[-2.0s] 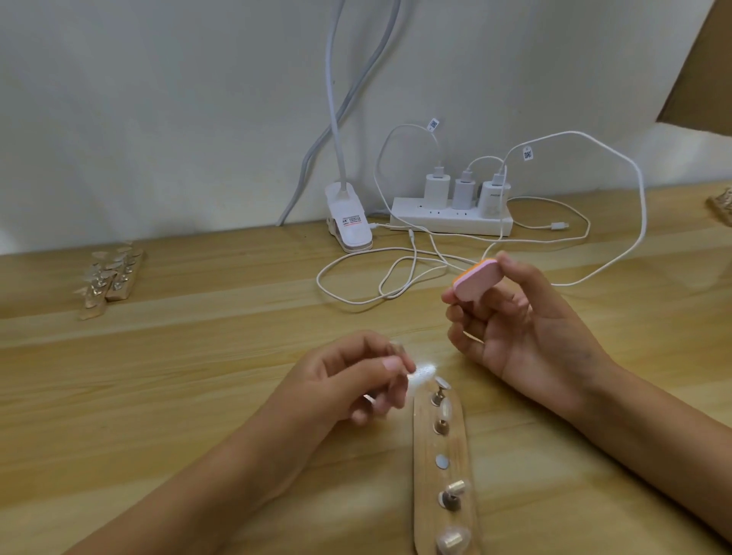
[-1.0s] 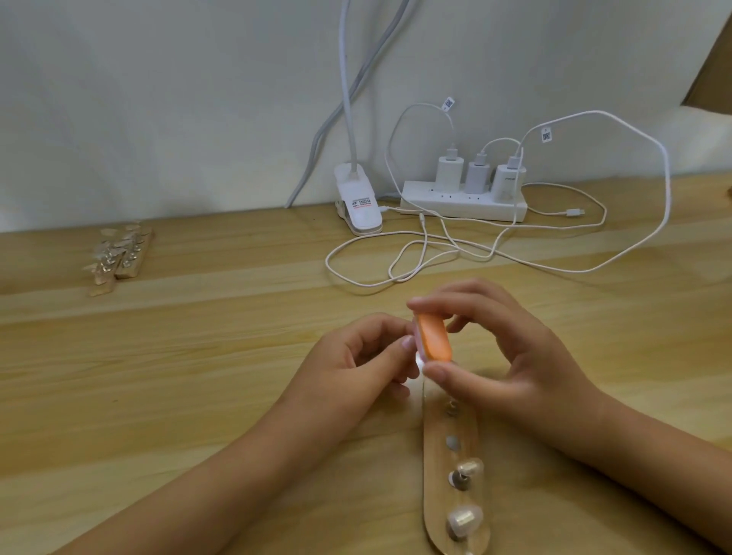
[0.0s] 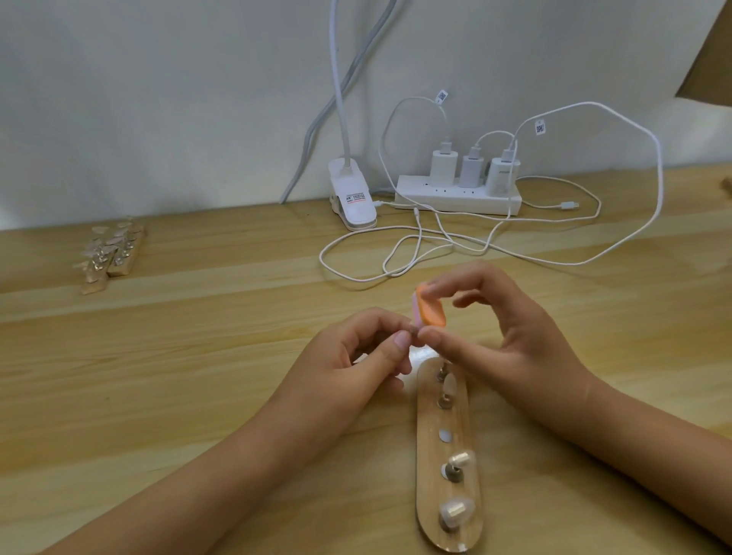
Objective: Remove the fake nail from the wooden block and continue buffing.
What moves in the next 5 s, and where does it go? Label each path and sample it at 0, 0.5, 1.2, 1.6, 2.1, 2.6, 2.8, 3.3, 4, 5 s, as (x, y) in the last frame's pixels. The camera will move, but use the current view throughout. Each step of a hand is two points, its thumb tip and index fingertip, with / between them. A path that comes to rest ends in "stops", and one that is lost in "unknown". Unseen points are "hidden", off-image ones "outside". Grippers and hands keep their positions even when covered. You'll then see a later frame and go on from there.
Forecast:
orange and pink nail buffer: (428, 309) (430, 307) (415, 333) (429, 311) (431, 305) (431, 306) (427, 311) (430, 306) (418, 348) (415, 331)
fake nail on metal peg: (413, 330) hidden hidden hidden (413, 323) (408, 318) (405, 318) (404, 314) hidden (395, 341)
left hand: (411, 336)/(430, 343) (410, 339)/(425, 344) (415, 341)/(436, 344) (413, 340)/(430, 342) (404, 339)/(420, 334) (401, 334)/(417, 329) (399, 334)/(418, 330) (398, 329)/(414, 331) (402, 336)/(409, 363) (399, 336)/(399, 359)
right hand: (424, 336)/(426, 295) (423, 333)/(419, 286) (407, 362)/(405, 275) (409, 345)/(409, 286) (414, 338)/(414, 283) (422, 334)/(413, 285) (420, 339)/(410, 286) (411, 335)/(412, 284) (413, 365)/(400, 303) (408, 358)/(406, 300)

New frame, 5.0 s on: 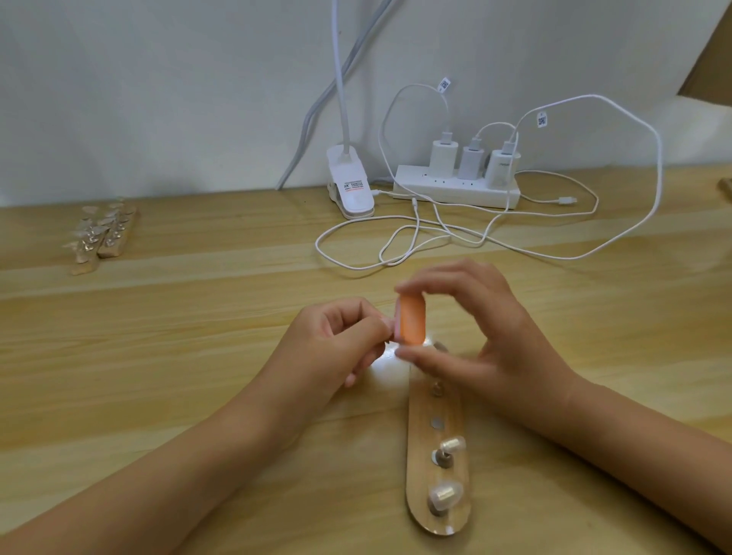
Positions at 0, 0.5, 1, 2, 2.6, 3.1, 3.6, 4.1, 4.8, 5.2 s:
orange and pink nail buffer: (409, 318) (417, 302) (418, 299) (417, 315) (454, 265) (438, 283) (413, 334) (422, 314) (424, 293) (430, 302)
fake nail on metal peg: (390, 327) (399, 319) (400, 314) hidden (406, 306) (410, 302) (407, 313) (404, 324) (409, 306) (417, 315)
left hand: (393, 322)/(393, 345) (396, 322)/(400, 341) (393, 318)/(402, 335) (400, 317)/(419, 324) (394, 314)/(420, 313) (401, 320)/(408, 313) (395, 324)/(389, 337) (399, 331)/(399, 339) (401, 320)/(411, 312) (409, 326)/(413, 323)
right hand: (402, 345)/(402, 287) (409, 331)/(406, 279) (411, 332)/(404, 276) (407, 346)/(408, 283) (450, 268)/(438, 259) (441, 305)/(431, 253) (403, 355)/(402, 291) (418, 343)/(404, 284) (422, 313)/(408, 274) (425, 318)/(410, 295)

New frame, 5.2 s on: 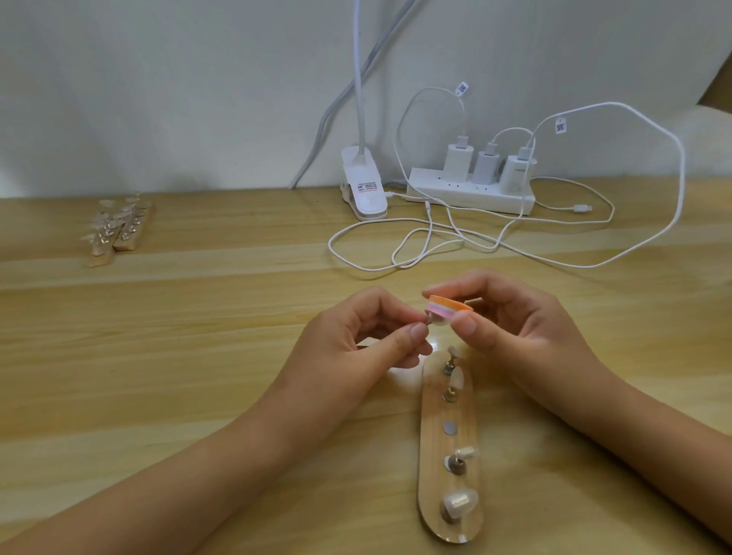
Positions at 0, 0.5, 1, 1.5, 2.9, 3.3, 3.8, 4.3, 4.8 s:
orange and pink nail buffer: (447, 307) (446, 304) (445, 301) (443, 299) (433, 301) (428, 317) (432, 307) (431, 312) (429, 319)
fake nail on metal peg: (433, 319) (440, 321) (423, 313) (422, 319) (416, 325) (409, 322) (415, 327) (412, 327) hidden
left hand: (425, 330)/(429, 327) (429, 331)/(422, 327) (434, 335)/(423, 327) (427, 331)/(415, 334) (411, 338)/(406, 343) (415, 340)/(406, 342) (411, 338)/(410, 346) (408, 335)/(409, 342) (414, 325)/(421, 333)
right hand: (443, 322)/(427, 298) (456, 310)/(442, 306) (438, 327)/(429, 261) (432, 331)/(440, 267) (428, 338)/(437, 280) (422, 343)/(420, 279) (423, 340)/(423, 278) (423, 340)/(422, 280) (426, 338)/(416, 275)

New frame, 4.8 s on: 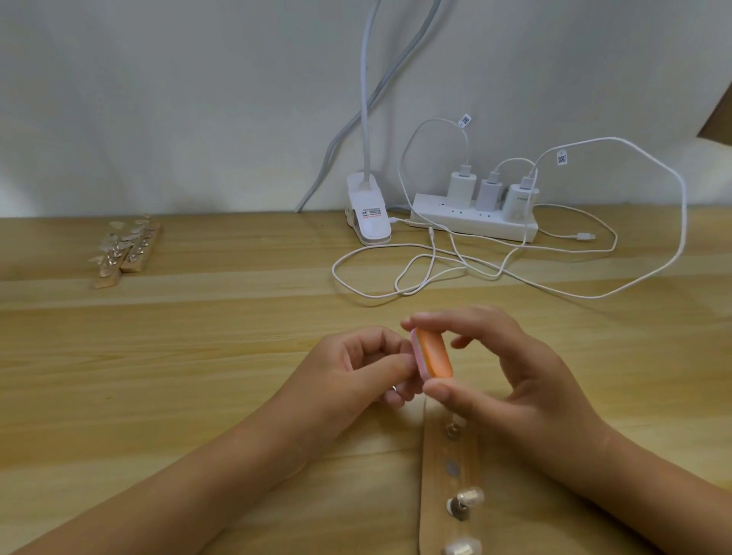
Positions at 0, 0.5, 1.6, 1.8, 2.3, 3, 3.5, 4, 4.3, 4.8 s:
orange and pink nail buffer: (431, 354) (433, 351) (428, 337) (439, 327) (451, 321) (433, 344) (432, 344) (434, 353) (443, 339) (474, 329)
fake nail on metal peg: hidden hidden (410, 335) (413, 335) (421, 333) hidden hidden hidden (430, 347) (413, 329)
left hand: (416, 358)/(423, 368) (420, 365)/(425, 370) (407, 349)/(417, 353) (409, 351)/(415, 355) (410, 346)/(432, 340) (423, 355)/(439, 361) (423, 355)/(434, 361) (428, 359)/(431, 367) (427, 357)/(436, 362) (411, 340)/(427, 334)
right hand: (428, 374)/(419, 309) (431, 375)/(419, 314) (422, 365)/(416, 303) (429, 359)/(432, 296) (443, 350)/(439, 292) (428, 368)/(418, 300) (423, 373)/(418, 300) (425, 374)/(414, 311) (437, 335)/(420, 313) (456, 345)/(436, 305)

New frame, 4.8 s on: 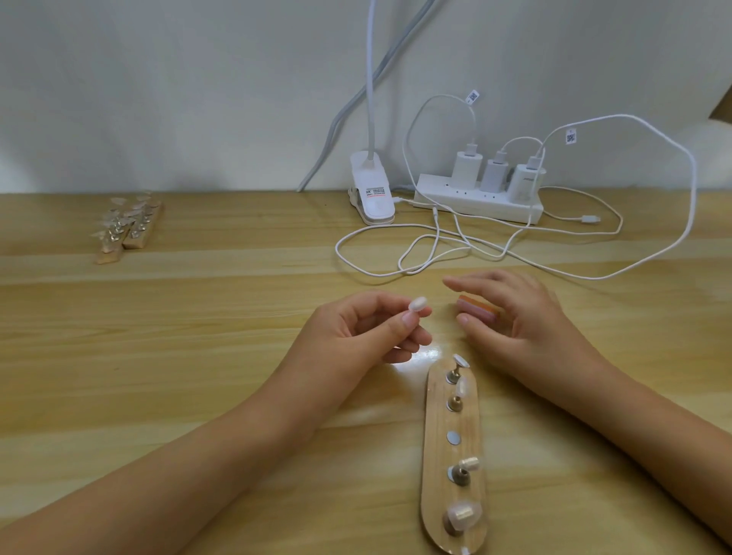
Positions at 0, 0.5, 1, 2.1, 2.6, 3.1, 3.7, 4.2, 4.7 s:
orange and pink nail buffer: (477, 308) (461, 282) (432, 313) (431, 318) (446, 337) (475, 286) (477, 285) (474, 284) (463, 284)
fake nail on metal peg: (417, 304) (415, 298) (418, 308) hidden (433, 349) (440, 327) (467, 427) (467, 413) (467, 413)
glossy fake nail on metal peg: (464, 469) (464, 469) (464, 469) (464, 469) (464, 469) (464, 469) (464, 469) (478, 460) (429, 331)
left hand: (415, 314)/(432, 310) (414, 319)/(423, 310) (426, 331)/(417, 325) (430, 334)/(419, 340) (442, 358)/(435, 355) (443, 348)/(441, 341) (456, 436)/(446, 423) (472, 468)/(483, 458) (427, 339)/(437, 337)
right hand: (459, 323)/(440, 283) (464, 295)/(451, 279) (439, 336)/(449, 326) (433, 327)/(426, 296) (455, 335)/(423, 316) (461, 298)/(463, 276) (473, 299)/(479, 273) (467, 295)/(474, 277) (464, 293)/(453, 264)

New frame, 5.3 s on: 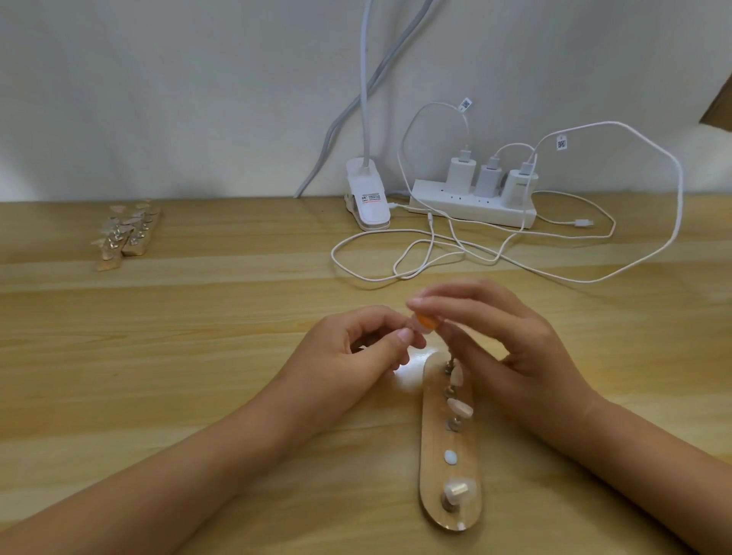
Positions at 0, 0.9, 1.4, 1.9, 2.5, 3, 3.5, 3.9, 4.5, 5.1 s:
orange and pink nail buffer: (427, 322) (424, 316) (430, 312) (434, 308) (429, 317) (425, 328) (416, 335) (415, 336) (425, 319) (428, 316)
left hand: (414, 334)/(429, 347) (421, 335)/(429, 348) (417, 334)/(413, 334) (414, 336)/(408, 333) (417, 332)/(408, 335) (410, 336)/(411, 336) (405, 335)/(411, 335) (408, 336)/(411, 335) (413, 339)/(423, 336) (404, 328)/(412, 330)
right hand: (439, 327)/(411, 303) (438, 327)/(410, 300) (439, 325)/(417, 297) (439, 317)/(423, 285) (433, 328)/(415, 295) (448, 319)/(415, 302) (440, 321)/(410, 306) (433, 329)/(406, 309) (438, 325)/(412, 303) (448, 319)/(420, 297)

